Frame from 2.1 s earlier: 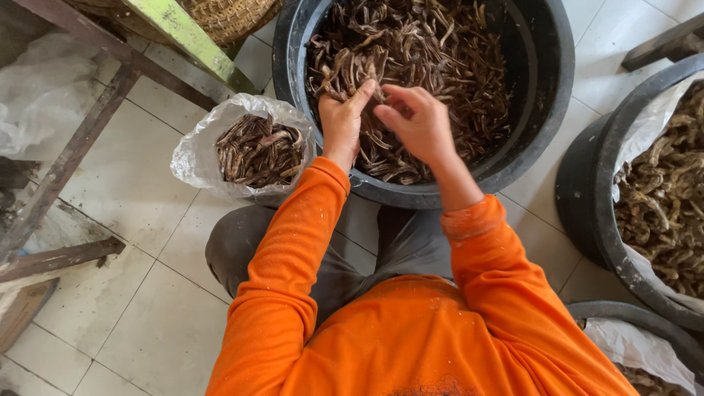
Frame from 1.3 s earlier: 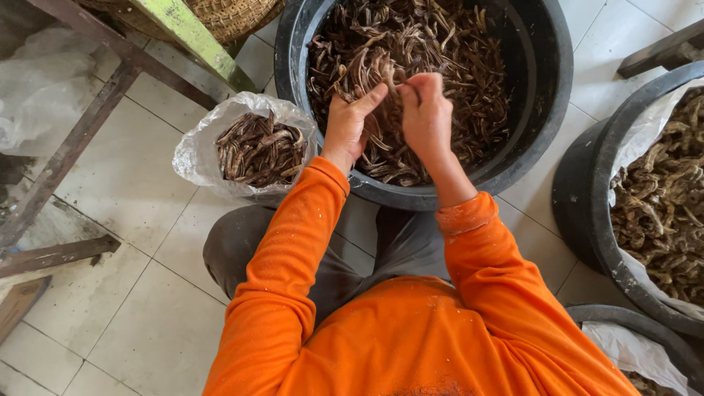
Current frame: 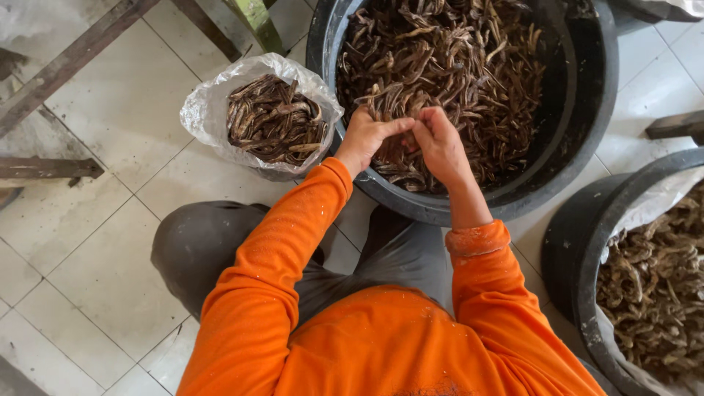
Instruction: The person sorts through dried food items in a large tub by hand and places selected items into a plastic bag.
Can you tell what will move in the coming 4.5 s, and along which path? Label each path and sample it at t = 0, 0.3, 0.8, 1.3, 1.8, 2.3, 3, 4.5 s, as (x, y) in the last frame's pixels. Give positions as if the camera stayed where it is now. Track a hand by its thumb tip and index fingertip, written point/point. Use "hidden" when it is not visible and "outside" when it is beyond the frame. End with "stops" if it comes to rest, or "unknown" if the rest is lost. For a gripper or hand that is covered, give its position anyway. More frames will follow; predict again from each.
handful of dried brown strips: (394, 106) (394, 110) (390, 115) (402, 112) (398, 100) (402, 90) (395, 84) (438, 79)
left hand: (409, 120)/(407, 114) (408, 120)/(407, 114) (403, 125)/(404, 114) (402, 125)/(412, 110) (401, 111)/(409, 97) (397, 84)/(411, 86) (386, 77)/(394, 78) (436, 106)/(444, 79)
right hand: (415, 123)/(414, 119) (408, 131)/(410, 127) (472, 119)/(481, 97) (437, 122)/(444, 114) (409, 127)/(418, 114) (452, 107)/(456, 108) (520, 100)/(520, 98) (476, 115)/(472, 114)

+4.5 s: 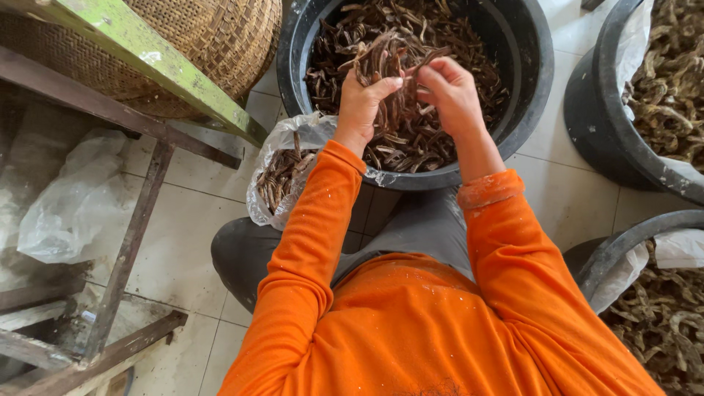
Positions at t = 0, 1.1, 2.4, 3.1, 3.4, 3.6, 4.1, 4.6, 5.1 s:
handful of dried brown strips: (385, 64) (370, 95) (399, 73) (406, 81) (416, 82) (405, 79) (400, 65) (408, 83) (401, 88)
left hand: (396, 81)/(389, 61) (374, 94)/(372, 85) (417, 89)/(409, 73) (424, 98)/(419, 80) (406, 70)/(414, 69) (389, 59)/(407, 55) (407, 70)/(404, 65) (414, 80)/(413, 71) (417, 83)/(410, 56)
right hand: (428, 69)/(425, 71) (410, 101)/(410, 76) (428, 57)/(430, 60) (433, 69)/(443, 51) (438, 53)/(443, 49) (427, 73)/(426, 54) (419, 83)/(420, 59) (459, 48)/(453, 42) (430, 83)/(428, 77)

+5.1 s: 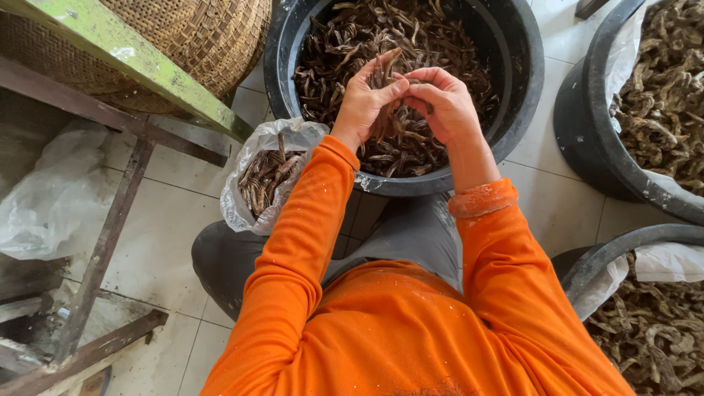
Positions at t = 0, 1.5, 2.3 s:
left hand: (403, 81)/(397, 53) (389, 72)/(391, 56) (314, 140)/(285, 115)
right hand: (416, 82)/(414, 75) (429, 50)/(437, 30) (390, 118)/(397, 96)

